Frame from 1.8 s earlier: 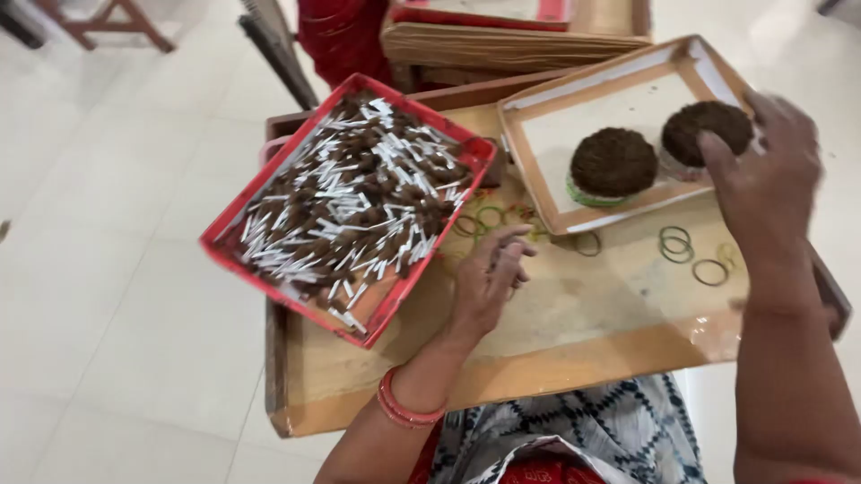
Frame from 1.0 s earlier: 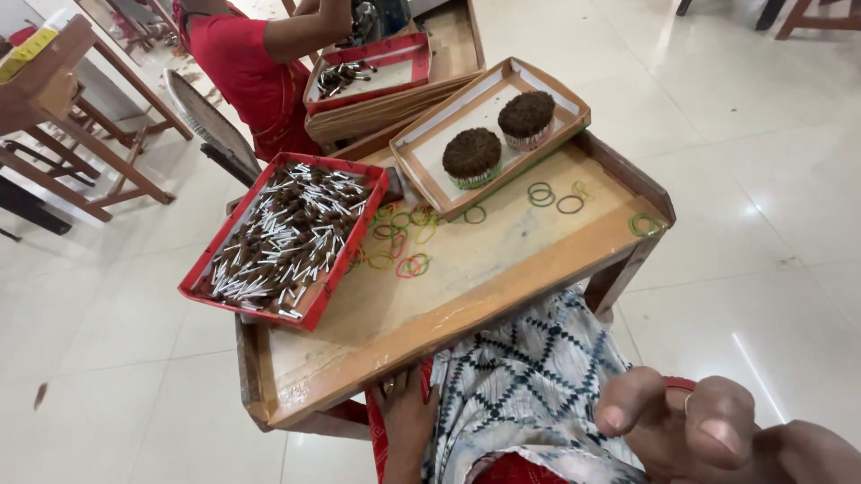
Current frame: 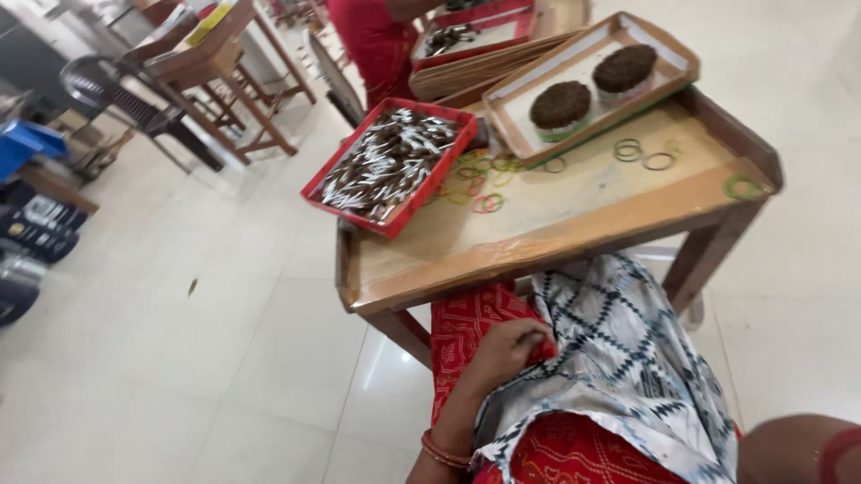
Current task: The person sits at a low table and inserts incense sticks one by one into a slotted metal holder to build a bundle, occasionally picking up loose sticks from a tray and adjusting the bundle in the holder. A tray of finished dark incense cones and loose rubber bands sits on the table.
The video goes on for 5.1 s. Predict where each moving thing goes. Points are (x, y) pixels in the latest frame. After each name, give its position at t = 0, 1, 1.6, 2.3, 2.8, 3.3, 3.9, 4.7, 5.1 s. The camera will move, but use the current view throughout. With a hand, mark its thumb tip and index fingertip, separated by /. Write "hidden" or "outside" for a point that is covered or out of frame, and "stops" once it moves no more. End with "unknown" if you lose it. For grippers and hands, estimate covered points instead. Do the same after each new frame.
red tray of brown-tipped silver sticks: (390, 165) (390, 165) (390, 165) (390, 165) (402, 194) (465, 212) (687, 366) (595, 333) (582, 335)
left hand: (538, 336)/(547, 333) (447, 349)/(422, 340) (488, 340)/(477, 326) (607, 323)/(604, 307) (559, 268)/(576, 268) (534, 211)/(567, 214) (539, 333)/(568, 337) (501, 375)/(492, 329) (496, 378)/(479, 329)

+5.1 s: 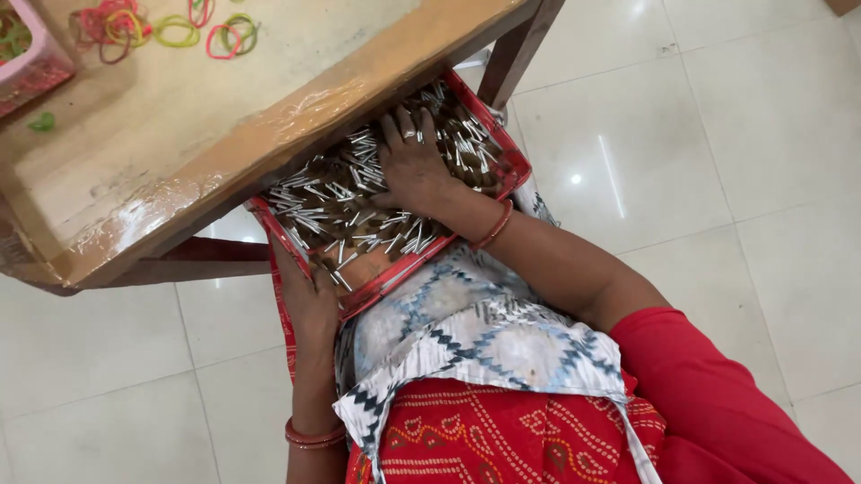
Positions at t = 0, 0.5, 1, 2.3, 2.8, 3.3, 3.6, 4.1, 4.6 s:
bundle of brown-tipped silver sticks: hidden (389, 211) (358, 194) (349, 182) (363, 197) (372, 213) (396, 219) (354, 218) (364, 209)
left hand: (318, 272)/(272, 225) (411, 205)/(405, 201) (381, 179)/(388, 177) (368, 175)/(375, 166) (345, 169)/(360, 172) (383, 200)/(397, 198) (424, 224)/(421, 210) (348, 190)/(360, 184) (373, 191)/(386, 184)
right hand: (379, 204)/(390, 147) (407, 175)/(410, 144) (398, 217)/(390, 182) (359, 210)/(354, 179) (427, 202)/(405, 164) (438, 199)/(420, 186) (401, 216)/(383, 186) (398, 239)/(375, 227) (397, 215)/(390, 207)

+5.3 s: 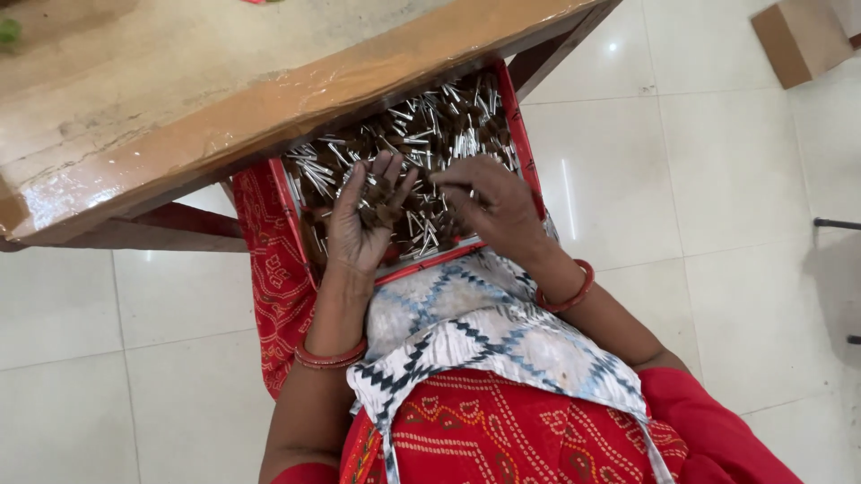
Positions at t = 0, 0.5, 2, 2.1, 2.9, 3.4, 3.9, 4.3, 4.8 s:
bundle of brown-tipped silver sticks: (375, 202) (363, 198) (364, 198) (363, 196) (376, 184) (360, 198) (378, 200) (393, 201) (418, 263)
left hand: (361, 167)/(371, 166) (334, 168)/(345, 162) (332, 167)/(344, 175) (332, 166)/(344, 173) (387, 176)/(395, 170) (354, 161)/(365, 163) (410, 200)/(415, 188) (425, 209)/(427, 193) (436, 285)/(444, 279)
right hand: (446, 185)/(439, 164) (402, 218)/(389, 202) (387, 209)/(383, 190) (390, 200)/(386, 184) (416, 181)/(395, 162) (417, 213)/(400, 200) (405, 257)/(375, 196) (408, 201)/(394, 140) (343, 206)/(362, 138)

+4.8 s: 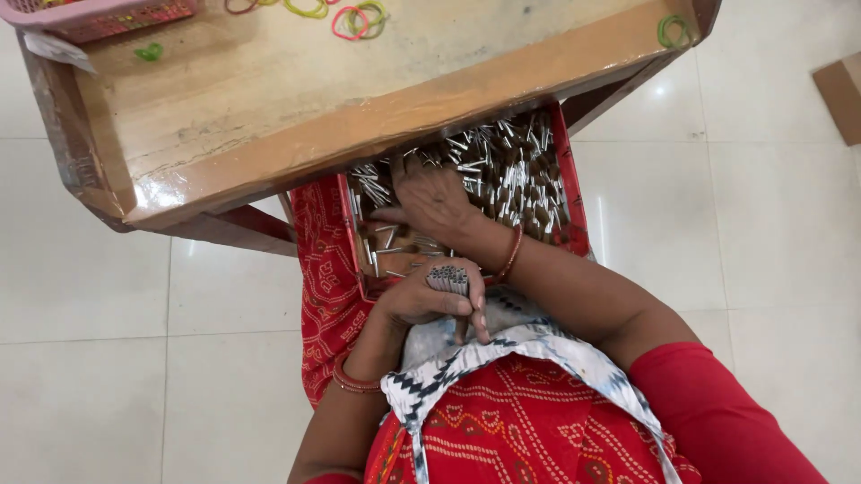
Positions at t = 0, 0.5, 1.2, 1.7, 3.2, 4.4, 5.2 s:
bundle of brown-tipped silver sticks: (448, 281) (431, 231) (392, 203) (397, 204) (413, 185) (449, 242) (441, 228)
left hand: (465, 305)/(473, 299) (454, 238)/(460, 233) (397, 185)/(404, 181) (424, 195)/(418, 183) (422, 165)/(429, 170) (475, 260)/(479, 247) (464, 243)/(465, 229)
right hand: (379, 218)/(402, 154) (433, 189)/(438, 173) (438, 230)/(444, 219) (435, 211)/(435, 197) (477, 211)/(471, 182) (445, 198)/(436, 151) (429, 177)/(429, 166)

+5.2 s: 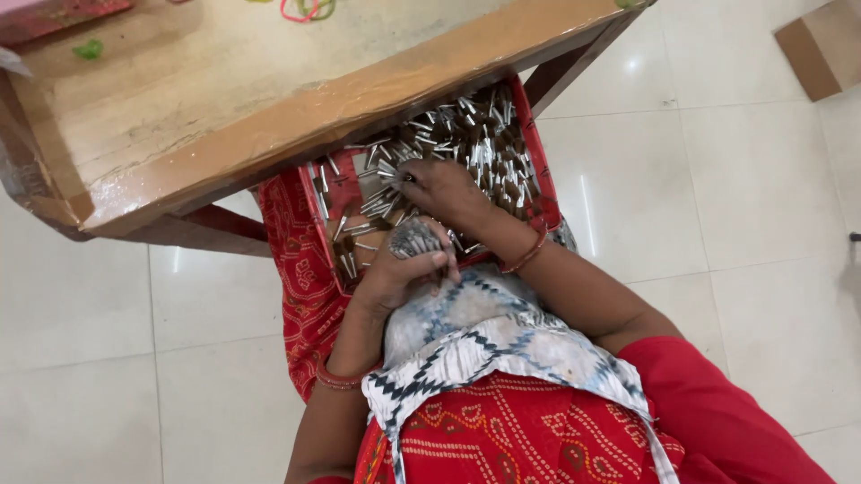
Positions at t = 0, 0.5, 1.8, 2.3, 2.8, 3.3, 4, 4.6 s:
bundle of brown-tipped silver sticks: (416, 241) (361, 217) (380, 217) (373, 223) (406, 227) (427, 266) (398, 226) (440, 250)
left hand: (440, 254)/(440, 240) (380, 203)/(374, 195) (401, 211)/(401, 203) (404, 227)/(400, 201) (431, 236)/(430, 211) (446, 297)/(454, 270) (416, 223)/(422, 213) (468, 273)/(468, 254)
right hand: (403, 191)/(402, 180) (405, 229)/(401, 207) (437, 199)/(430, 198) (405, 264)/(365, 202) (414, 212)/(398, 155) (335, 187)/(353, 160) (432, 198)/(421, 194) (385, 192)/(387, 184)

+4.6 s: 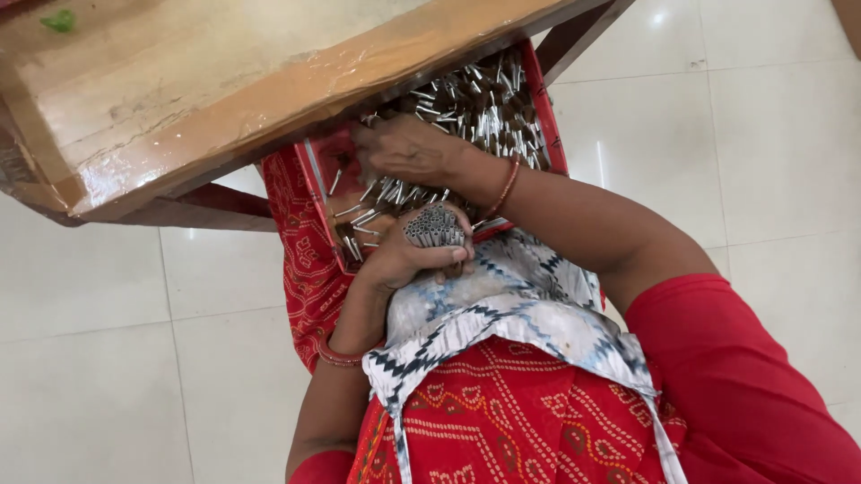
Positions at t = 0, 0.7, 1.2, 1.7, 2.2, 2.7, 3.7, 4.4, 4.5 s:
bundle of brown-tipped silver sticks: (435, 229) (373, 197) (456, 249) (438, 268) (376, 183) (365, 192) (436, 234) stops
left hand: (463, 253)/(463, 233) (391, 184)/(394, 179) (476, 270)/(476, 242) (459, 309)/(469, 279) (398, 183)/(387, 165) (402, 200)/(399, 174) (460, 267)/(468, 235) stops
right hand: (378, 166)/(380, 158) (430, 203)/(423, 191) (430, 184)/(420, 172) (383, 237)/(371, 211) (409, 204)/(410, 181) (399, 253)/(349, 194) (375, 168)/(336, 134) (362, 180)/(341, 173) (366, 168)/(353, 160)

